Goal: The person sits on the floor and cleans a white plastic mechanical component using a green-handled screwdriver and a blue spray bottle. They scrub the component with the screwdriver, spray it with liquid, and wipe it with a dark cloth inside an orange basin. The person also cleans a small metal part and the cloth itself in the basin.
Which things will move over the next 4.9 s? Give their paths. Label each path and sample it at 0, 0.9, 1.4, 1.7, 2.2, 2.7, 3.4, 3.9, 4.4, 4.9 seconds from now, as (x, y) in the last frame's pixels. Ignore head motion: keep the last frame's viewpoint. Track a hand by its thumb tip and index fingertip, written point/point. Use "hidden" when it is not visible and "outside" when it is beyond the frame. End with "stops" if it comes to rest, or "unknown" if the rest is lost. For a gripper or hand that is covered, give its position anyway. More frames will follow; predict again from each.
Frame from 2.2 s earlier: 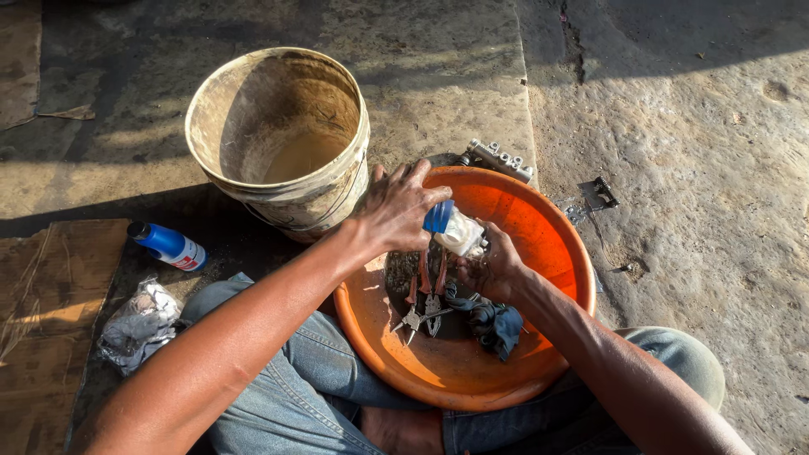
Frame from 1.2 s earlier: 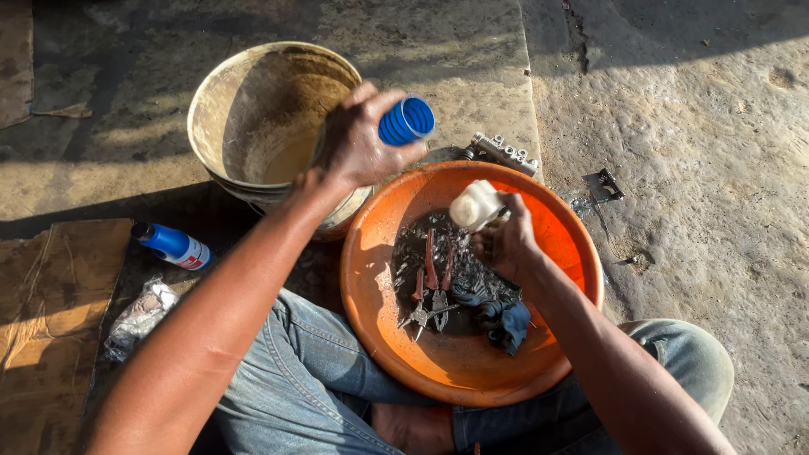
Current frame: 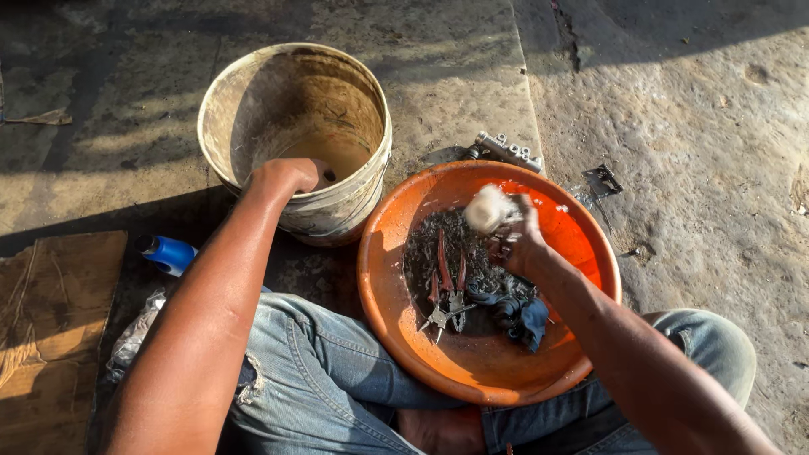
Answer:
blue ribbed plastic cup: (327, 176) (340, 165) (339, 161) (337, 154) stops
white plastic reservoir: (492, 210) (498, 202) (478, 206) (485, 174) (485, 197) (489, 192) (488, 197) (498, 148) (466, 117) (469, 130)
left hand: (303, 186)/(320, 171) (314, 184)/(310, 177) (315, 190)/(326, 182) (304, 184)/(306, 184) (308, 184)/(306, 184) (319, 187)/(316, 184) (326, 177)/(339, 165) (448, 172)/(454, 157) (450, 220)/(449, 204) (466, 290)/(463, 240)
right hand: (523, 191)/(496, 214) (510, 186)/(489, 204) (485, 193)/(491, 191) (487, 184)/(527, 129) (483, 196)/(504, 150) (492, 201)/(519, 166) (487, 204)/(516, 175) (520, 128)/(496, 159) (461, 132)/(472, 116) (476, 241)/(468, 214)

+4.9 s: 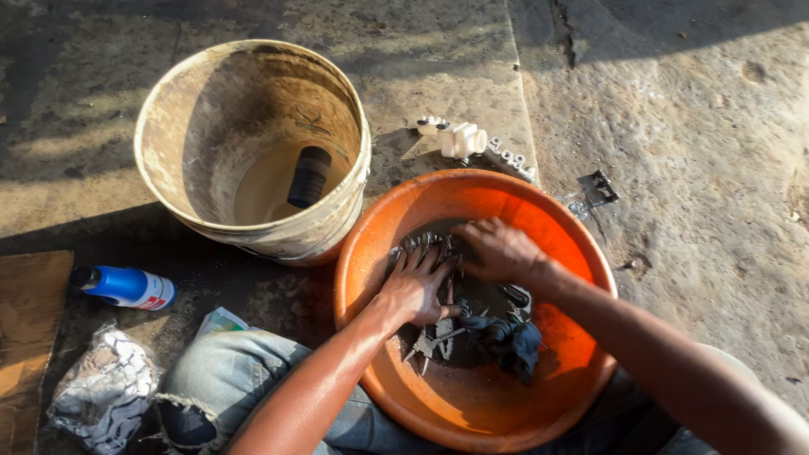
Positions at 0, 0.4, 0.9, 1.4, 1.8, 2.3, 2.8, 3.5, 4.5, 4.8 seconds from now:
red-handled circlip pliers: (425, 341) (424, 353) (399, 364) (396, 349) (399, 348) stops
left hand: (456, 316)/(452, 259) (448, 326)/(450, 286) (403, 348)/(416, 327) (403, 322)/(432, 304) (421, 316)/(434, 305) (453, 281)/(454, 276) (440, 268)/(443, 262) (450, 266)/(453, 271) (456, 289)/(464, 281) (463, 286)/(471, 275)
right hand: (467, 262)/(458, 231) (483, 315)/(495, 297) (489, 346)/(474, 333) (498, 325)/(494, 310) (507, 288)/(488, 248) (465, 301)/(455, 269) (484, 256)/(481, 261) (461, 283)/(452, 264) (466, 290)/(471, 264) (473, 287)/(485, 256)

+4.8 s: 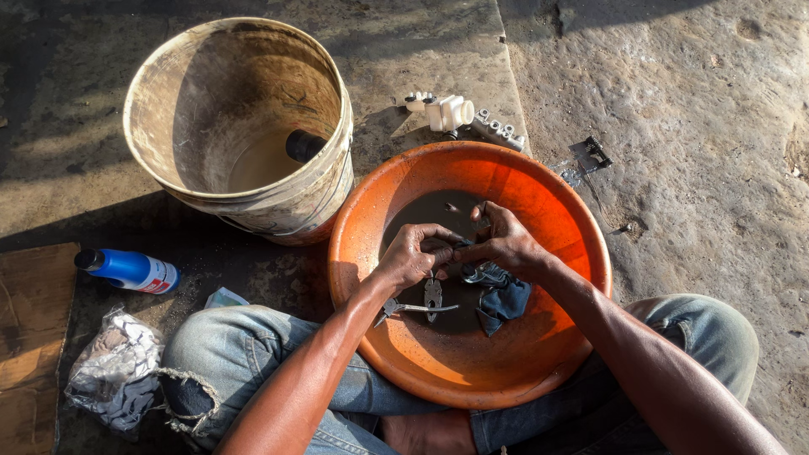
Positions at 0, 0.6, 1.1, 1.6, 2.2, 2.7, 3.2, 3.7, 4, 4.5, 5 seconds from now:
small metal piston with spring: (451, 248) (445, 246) (448, 253) (447, 243) (449, 241) (453, 241) (448, 234) (439, 245) (439, 248) (414, 223) (414, 233)
small black rubber seal: hidden hidden hidden hidden hidden hidden hidden hidden (448, 248) (501, 131) (553, 119)
left hand: (452, 255)/(460, 243) (445, 251)/(449, 242) (444, 261)/(450, 246) (443, 256)/(449, 244) (436, 253)/(445, 240) (439, 244)/(450, 251) (442, 230)/(443, 243) (447, 254)/(448, 254) (439, 250)/(444, 253) (425, 222)/(423, 211) (428, 230)/(424, 230)
right hand: (461, 254)/(472, 224) (459, 247)/(473, 224) (457, 258)/(470, 238) (458, 235)/(454, 232) (457, 238)/(454, 234) (461, 236)/(465, 216) (459, 250)/(455, 232) (449, 257)/(443, 239) (449, 257)/(450, 247) (500, 134)/(495, 121) (497, 282)/(479, 251)

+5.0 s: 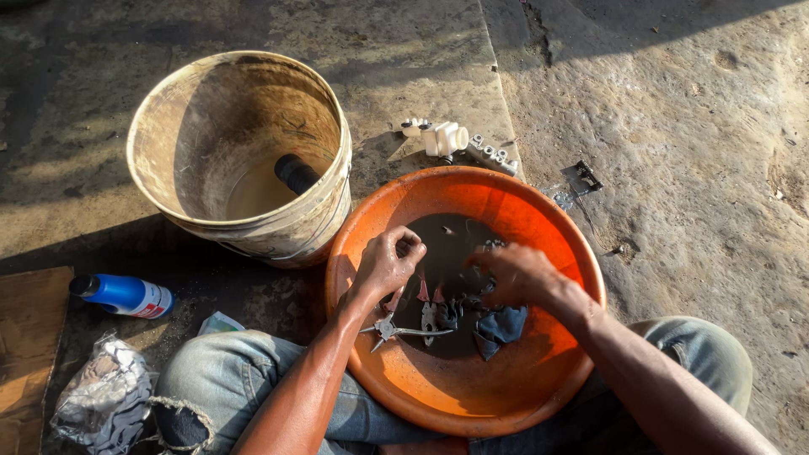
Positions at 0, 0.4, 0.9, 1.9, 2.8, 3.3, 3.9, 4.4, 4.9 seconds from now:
dark blue cloth: (499, 325) (471, 280) (439, 261) (455, 245) (468, 234) (446, 300) stops
small metal piston with spring: (407, 250) (416, 262) hidden hidden (448, 257) hidden hidden hidden hidden
left hand: (421, 247)/(418, 247) (437, 260)/(431, 261) (412, 228)/(450, 239) (438, 227)/(471, 238) (429, 216)/(455, 239) (485, 257)/(466, 255) (523, 225)/(512, 222) (508, 215)/(497, 214) (439, 289)/(442, 287)
right hand: (490, 299)/(472, 268) (471, 272)/(456, 258) (440, 275)/(426, 239) (438, 242)/(447, 227) (461, 221)/(462, 237) (552, 175)/(549, 175) (542, 250)/(543, 251) (599, 183)/(603, 173) (580, 167)/(584, 180)

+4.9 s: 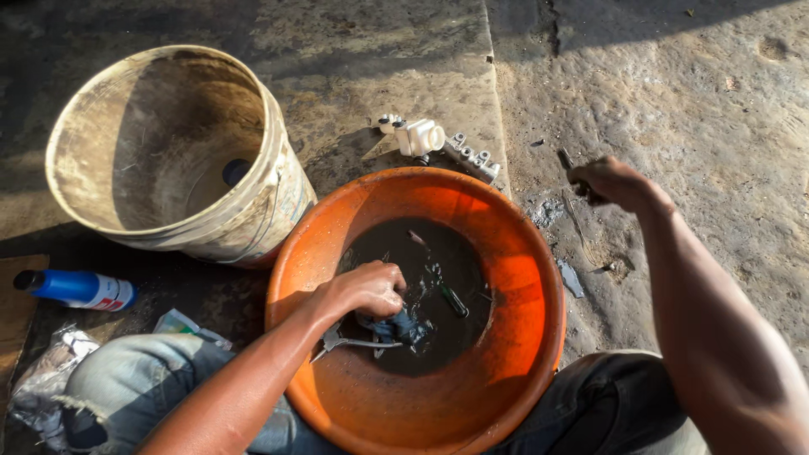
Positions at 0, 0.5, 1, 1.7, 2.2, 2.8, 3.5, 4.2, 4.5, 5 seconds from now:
dark blue cloth: (397, 326) (397, 326) (397, 326) (467, 308) (433, 300) (390, 275) (381, 275) (485, 318) (430, 317) (415, 298)
dark metal spring part: (571, 172) (417, 256) (348, 289) (358, 269) hidden hidden hidden hidden hidden hidden
left hand: (389, 304)/(396, 301) (380, 238)/(398, 259) (351, 237)/(379, 258) (342, 233)/(359, 237) (337, 230)/(359, 231) (377, 250)/(407, 252) (353, 243)/(394, 241) (348, 234)/(363, 234) (344, 237)/(356, 234) (346, 234)/(363, 235)
right hand: (568, 176)/(574, 191) (413, 271)/(421, 268) (393, 267)/(407, 268) (399, 342)/(392, 288) (420, 306)/(424, 289) (373, 250)/(387, 247) (360, 270)/(368, 267) (436, 314)/(440, 298) (431, 322)/(431, 300) (391, 302)/(401, 273)

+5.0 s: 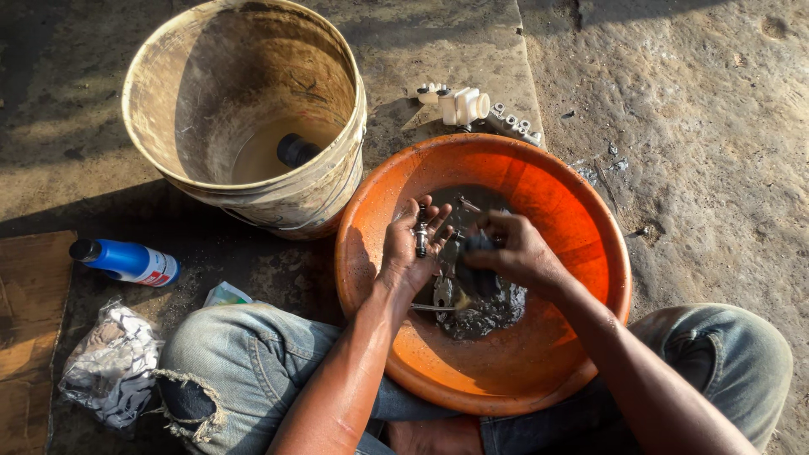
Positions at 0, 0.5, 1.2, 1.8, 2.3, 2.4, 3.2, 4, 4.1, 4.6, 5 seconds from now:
dark blue cloth: (478, 263) (450, 228) (448, 234) (485, 225) (494, 245) (481, 241) (454, 227) (508, 222) (528, 221) (531, 260) (509, 226)
small metal piston with spring: (421, 234) hidden hidden (430, 240) (427, 246) (430, 243) hidden (427, 256) (430, 253) (442, 239) (453, 227)
left hand: (411, 200)/(427, 201) (414, 207)/(462, 215) (416, 201)/(442, 208) (411, 204)/(440, 203) (421, 210)/(437, 225) (417, 208)/(437, 220) (442, 228)/(462, 223) (416, 213)/(427, 235) (442, 212)/(444, 227) (471, 226)/(456, 203) (453, 217)/(463, 223)
right hand: (470, 262)/(470, 236) (443, 234)/(463, 204) (439, 229)/(445, 213) (478, 245)/(481, 217) (486, 265)/(486, 234) (471, 249)/(476, 225) (452, 228)/(449, 220) (504, 214)/(507, 214) (513, 218)/(519, 218) (534, 247)/(533, 243) (499, 227)/(505, 210)

